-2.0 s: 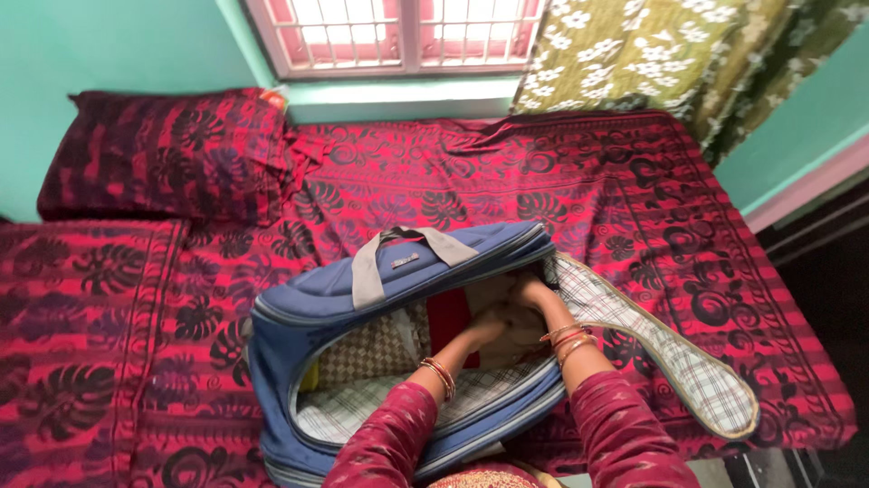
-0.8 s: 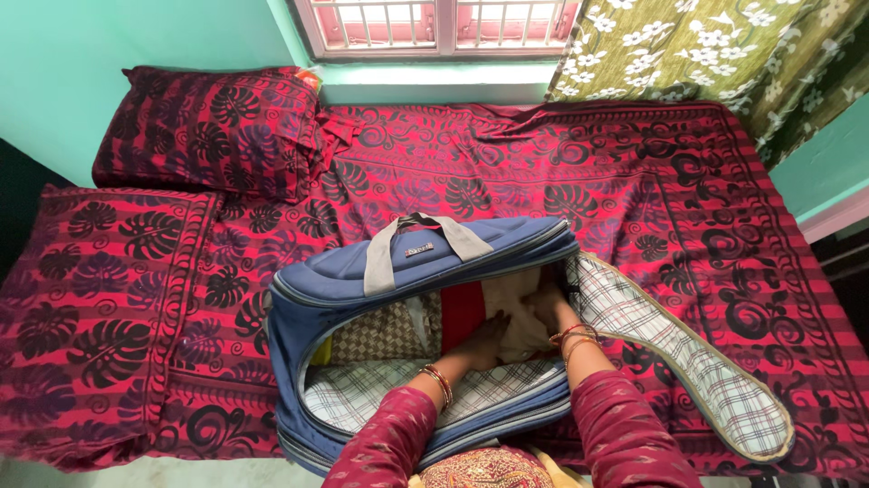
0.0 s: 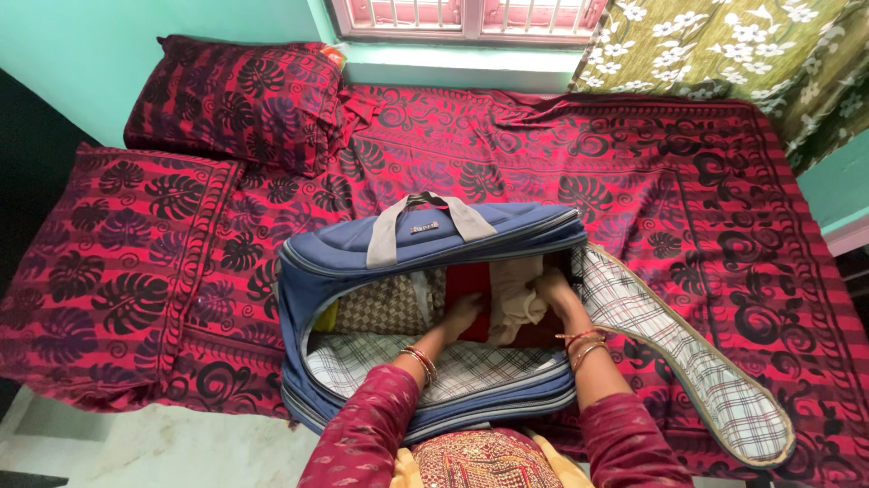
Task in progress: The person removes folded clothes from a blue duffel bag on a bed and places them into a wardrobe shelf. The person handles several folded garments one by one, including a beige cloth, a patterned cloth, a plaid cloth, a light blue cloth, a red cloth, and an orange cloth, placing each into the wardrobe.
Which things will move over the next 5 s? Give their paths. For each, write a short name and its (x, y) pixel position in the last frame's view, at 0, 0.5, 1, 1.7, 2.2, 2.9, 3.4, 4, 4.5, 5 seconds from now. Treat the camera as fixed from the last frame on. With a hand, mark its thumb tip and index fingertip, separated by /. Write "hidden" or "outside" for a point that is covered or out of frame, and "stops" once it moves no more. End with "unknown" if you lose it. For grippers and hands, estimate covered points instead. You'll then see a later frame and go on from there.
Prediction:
folded beige cloth: (516, 296) (507, 290) (501, 291) (463, 323) (400, 346) (248, 462) outside outside outside outside
left hand: (487, 300)/(489, 286) (471, 271)/(489, 283) (475, 285)/(477, 290) (428, 320)/(417, 282) (363, 350)/(345, 306) outside/(171, 437) outside outside outside outside
right hand: (522, 282)/(525, 281) (532, 272)/(522, 270) (528, 281)/(518, 285) (496, 315)/(498, 285) (440, 354)/(450, 307) (286, 472)/(320, 390) outside/(228, 429) outside outside outside

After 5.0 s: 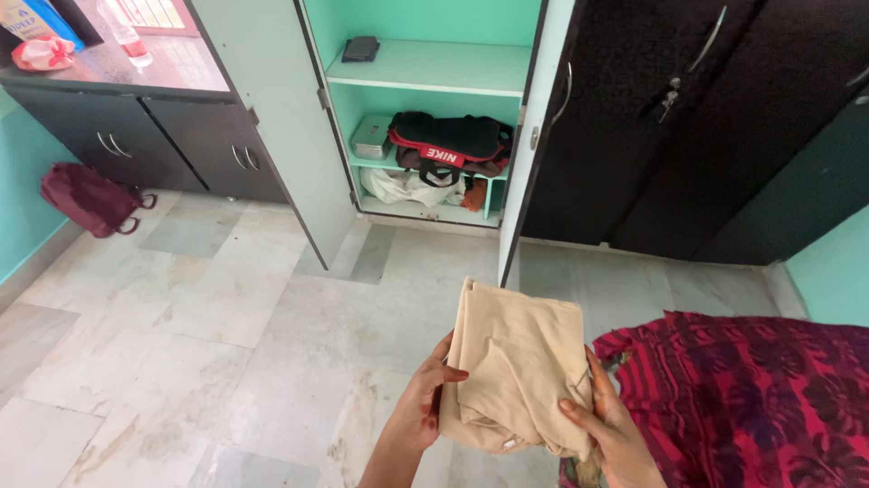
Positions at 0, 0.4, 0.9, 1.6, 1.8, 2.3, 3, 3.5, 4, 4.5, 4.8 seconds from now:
folded beige cloth: (517, 369) (496, 279) (495, 185) (424, 62) (405, 39) outside outside outside outside outside outside
left hand: (461, 376)/(468, 329) (448, 293)/(453, 261) (457, 204)/(452, 190) (401, 81)/(406, 73) (388, 58)/(391, 49) outside outside outside outside outside outside
right hand: (565, 403)/(581, 354) (543, 318)/(553, 281) (536, 213)/(544, 197) (466, 99)/(483, 90) (448, 75)/(466, 68) (457, 17)/(470, 8) outside outside outside outside outside

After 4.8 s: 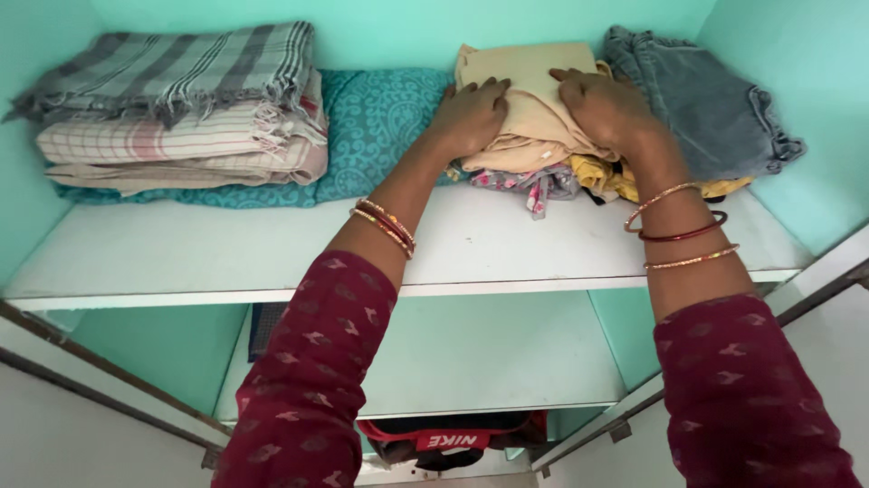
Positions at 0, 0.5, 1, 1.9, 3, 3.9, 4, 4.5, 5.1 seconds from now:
folded beige cloth: (532, 106) (536, 105) (536, 107) (554, 115) hidden hidden hidden hidden hidden
left hand: (500, 101)/(504, 81) (513, 102)/(510, 86) (515, 112)/(506, 108) (657, 374)/(677, 321) outside unknown
right hand: (572, 83)/(556, 75) (579, 87)/(563, 70) (604, 149)/(607, 106) (660, 383)/(690, 312) outside unknown

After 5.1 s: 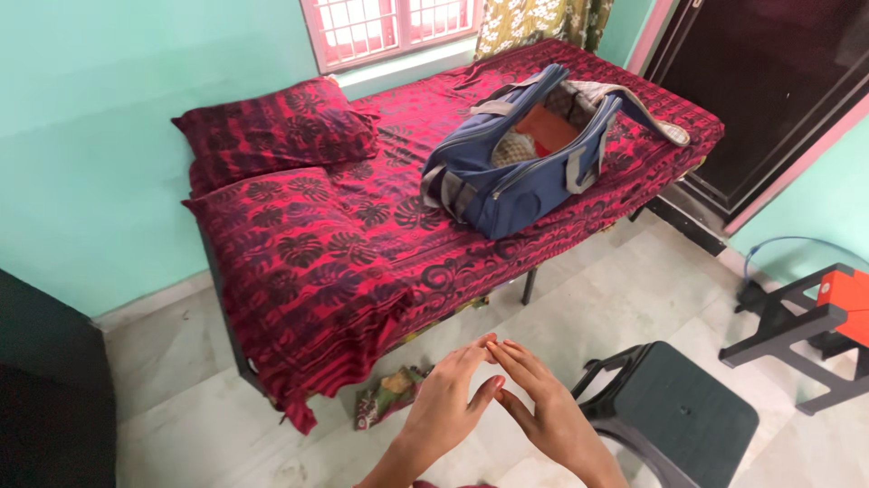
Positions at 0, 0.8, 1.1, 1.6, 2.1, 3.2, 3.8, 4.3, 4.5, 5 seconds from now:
brown and cream checkered cloth: (513, 150) (513, 150) (513, 150) (513, 150) (513, 150) (513, 150) (500, 189) stops
left hand: (498, 379)/(492, 347) (567, 255)/(567, 234) (560, 228)/(560, 216) (542, 201)/(538, 189) (566, 165)/(563, 157) (524, 189)/(513, 188) (478, 192)/(471, 185) (482, 186)/(474, 187) (475, 196)/(469, 201) (478, 199)/(468, 206)
right hand: (498, 396)/(492, 345) (563, 280)/(563, 239) (554, 251)/(557, 214) (540, 216)/(534, 185) (573, 177)/(560, 156) (550, 141)/(538, 133) (512, 168)/(504, 166) (503, 172)/(508, 182) (506, 170)/(507, 183) (510, 179)/(508, 189)

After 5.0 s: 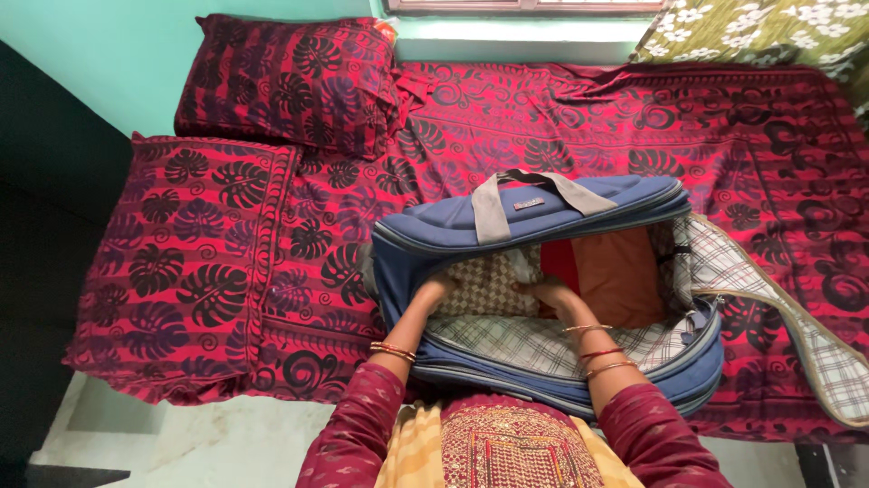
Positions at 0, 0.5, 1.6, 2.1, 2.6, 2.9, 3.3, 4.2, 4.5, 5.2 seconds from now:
brown and cream checkered cloth: (489, 283) (498, 289) (494, 304) (488, 308) (493, 306) (501, 303) (509, 320) (521, 340) (526, 362) (526, 362)
left hand: (466, 282)/(457, 278) (461, 267)/(471, 269) (456, 271)/(458, 274) (460, 282)/(464, 286) (463, 284)/(472, 286) (466, 289)/(472, 294) (477, 315)/(473, 285) (452, 297)/(494, 309) (438, 312)/(493, 309) (373, 320)/(428, 313)
right hand: (514, 288)/(524, 287) (546, 253)/(532, 253) (528, 278)/(530, 277) (521, 299)/(522, 297) (531, 272)/(521, 277) (534, 272)/(522, 276) (543, 292)/(546, 283) (548, 317)/(544, 306) (561, 338)/(552, 316) (597, 354)/(576, 340)

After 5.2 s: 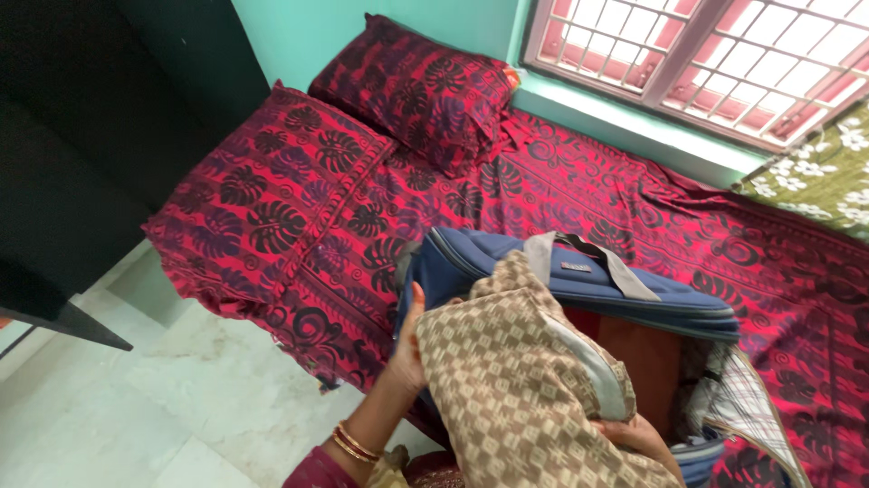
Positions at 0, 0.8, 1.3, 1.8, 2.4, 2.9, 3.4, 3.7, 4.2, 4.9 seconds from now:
brown and cream checkered cloth: (530, 386) (426, 376) (327, 404) (247, 446) (269, 374) (223, 384) (52, 424) outside outside outside
left hand: (412, 288)/(461, 303) (311, 352)/(317, 300) (172, 429)/(174, 376) outside/(88, 463) (188, 464)/(174, 441) (136, 481)/(145, 481) outside outside outside outside
right hand: (599, 425)/(584, 406) (507, 365)/(496, 351) (428, 365)/(423, 347) (339, 397)/(333, 380) (338, 322)/(319, 306) (287, 330)/(275, 318) (121, 357)/(120, 343) (51, 369)/(57, 360) outside outside

